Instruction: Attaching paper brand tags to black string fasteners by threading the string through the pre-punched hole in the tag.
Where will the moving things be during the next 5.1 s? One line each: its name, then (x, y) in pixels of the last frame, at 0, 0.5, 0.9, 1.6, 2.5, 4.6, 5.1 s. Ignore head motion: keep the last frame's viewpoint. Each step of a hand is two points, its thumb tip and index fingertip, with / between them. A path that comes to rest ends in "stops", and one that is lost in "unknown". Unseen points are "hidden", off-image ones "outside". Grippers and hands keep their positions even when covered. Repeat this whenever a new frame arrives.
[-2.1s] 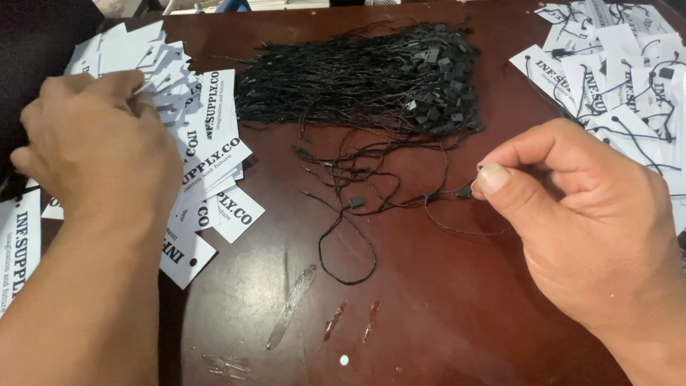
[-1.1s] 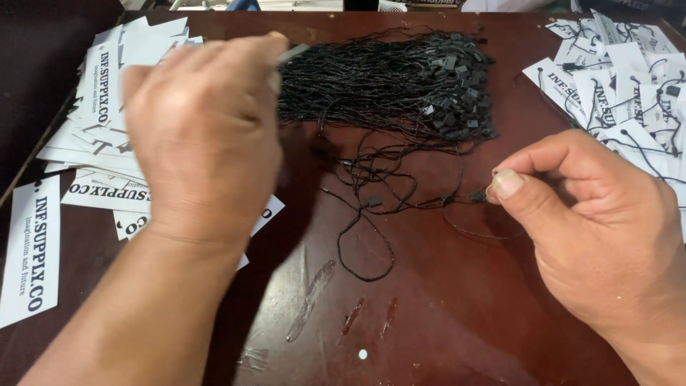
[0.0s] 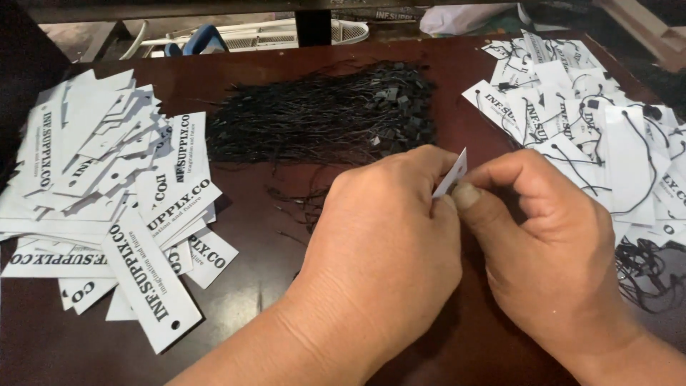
white paper brand tag: (446, 180) (454, 185) (451, 188) (423, 227) (421, 258) outside outside
black string fastener: (463, 182) (470, 176) (466, 181) (451, 189) (440, 207) (654, 140) (654, 151)
left hand: (436, 199)/(445, 219) (448, 216)/(467, 165) (456, 222)/(473, 190) (443, 188)/(461, 206) (435, 192)/(418, 202) (508, 299)/(484, 292) (503, 287)/(488, 285)
right hand: (465, 191)/(471, 199) (474, 181)/(477, 192) (470, 186)/(469, 194) (461, 193)/(471, 197) (458, 214)/(450, 203) outside unknown

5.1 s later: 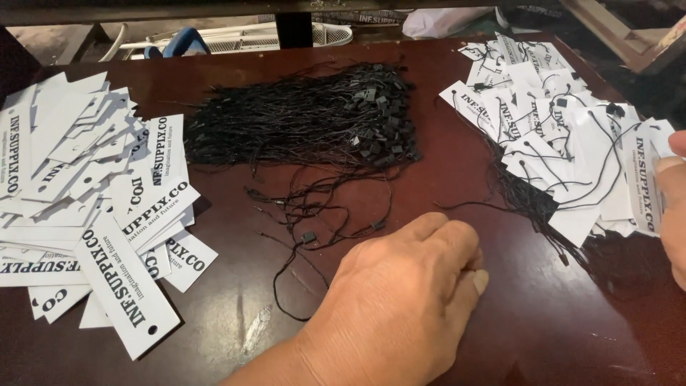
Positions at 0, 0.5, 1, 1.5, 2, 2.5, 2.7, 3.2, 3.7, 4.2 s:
left hand: (478, 276)/(464, 275) (411, 186)/(403, 205) (237, 102)/(246, 115) (211, 108)/(211, 103) (281, 135)/(285, 145) (322, 189)/(321, 206) (239, 115)/(260, 133) (152, 112)/(157, 92) (207, 118)/(222, 104) (217, 120)/(232, 110)

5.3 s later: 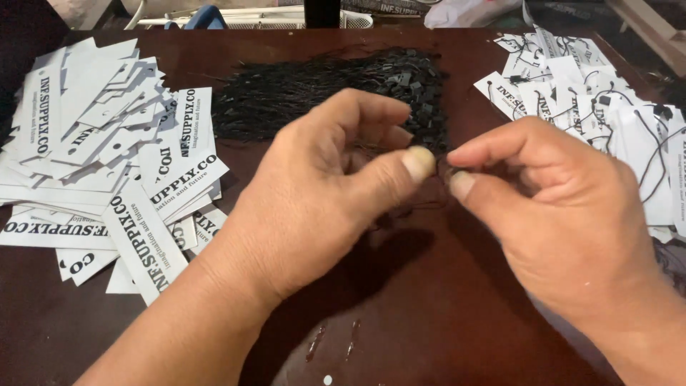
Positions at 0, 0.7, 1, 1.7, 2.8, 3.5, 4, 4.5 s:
white paper brand tag: (145, 240) (145, 240) (145, 240) (145, 240) (145, 240) (145, 240) (145, 240) (158, 268)
black string fastener: (442, 177) (490, 138) (494, 147) (431, 181) (446, 204) (435, 207) stops
left hand: (422, 165)/(407, 132) (354, 118)/(352, 148) (346, 124)/(354, 141) (414, 178)/(427, 181) (438, 179)/(453, 135) (374, 123)/(388, 121) (79, 168)/(81, 142) (108, 186)/(103, 205)
right hand: (459, 176)/(456, 165) (543, 154)/(566, 142) (579, 165)/(595, 153) (533, 202)/(515, 195) (426, 210)/(439, 224) (460, 179)/(452, 206) (470, 187)/(454, 209) (470, 186)/(454, 209)

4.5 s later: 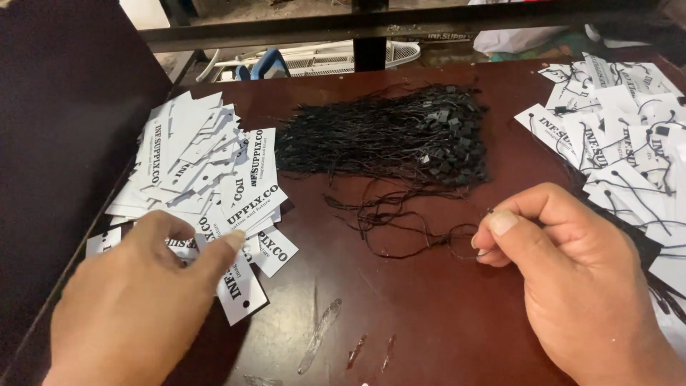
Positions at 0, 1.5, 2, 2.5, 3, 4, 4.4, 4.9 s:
white paper brand tag: (233, 274) (320, 218) (402, 214) (422, 231) (441, 253) (438, 249) (440, 256) (440, 259)
black string fastener: (466, 238) (464, 239) (494, 208) (482, 214) (471, 224) stops
left hand: (200, 210)/(193, 223) (304, 226)/(266, 159) (369, 199)/(344, 185) (385, 218)/(360, 213) (435, 258)/(446, 250) (413, 277)/(458, 232) (424, 282)/(466, 230) (420, 290)/(470, 231)
right hand: (501, 217)/(486, 238) (496, 218)/(484, 240) (501, 207)/(490, 217) (489, 216)/(484, 229) (482, 223)/(480, 231) (475, 226)/(475, 237) (477, 227)/(473, 238) (472, 232)/(471, 247)

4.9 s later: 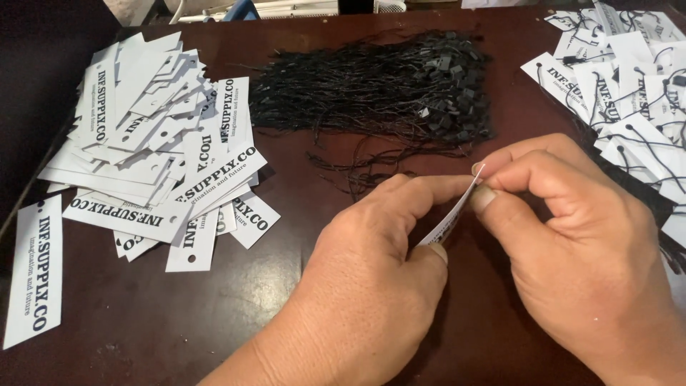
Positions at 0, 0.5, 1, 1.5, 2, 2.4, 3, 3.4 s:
white paper brand tag: (447, 223) (434, 265) (489, 271) (529, 261) (504, 211) (531, 197) (633, 120) (662, 130)
black string fastener: (476, 182) (462, 189) (476, 174) (489, 155) (477, 144) (491, 155) (621, 111) (655, 113)
left hand: (426, 257)/(484, 189) (446, 204)/(470, 198) (467, 177)/(461, 204) (484, 160)/(470, 180) (438, 141)/(436, 157) (436, 135)/(424, 152) (490, 230)/(480, 241) (500, 229)/(490, 246)
right hand: (482, 192)/(480, 209) (473, 198)/(472, 213) (494, 184)/(480, 194) (512, 173)/(485, 170) (508, 178)/(493, 173) (530, 152)/(564, 109) (633, 127)/(651, 96) (669, 140)/(683, 109)

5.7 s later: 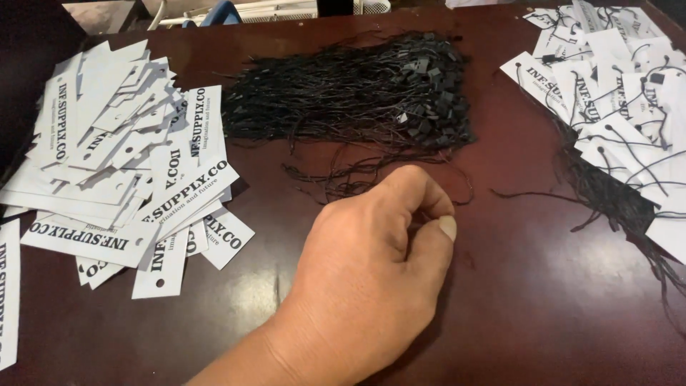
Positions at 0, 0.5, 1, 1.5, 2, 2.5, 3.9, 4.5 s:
black string fastener: hidden hidden (381, 223) (381, 223) (381, 223) (390, 214) (465, 143) (393, 203)
left hand: (434, 226)/(437, 233) (420, 213)/(421, 225) (265, 188)/(267, 197) (228, 189)/(240, 188) (237, 195)/(250, 197) (251, 195)/(258, 204) (265, 183)/(284, 184) (390, 222)/(394, 146)

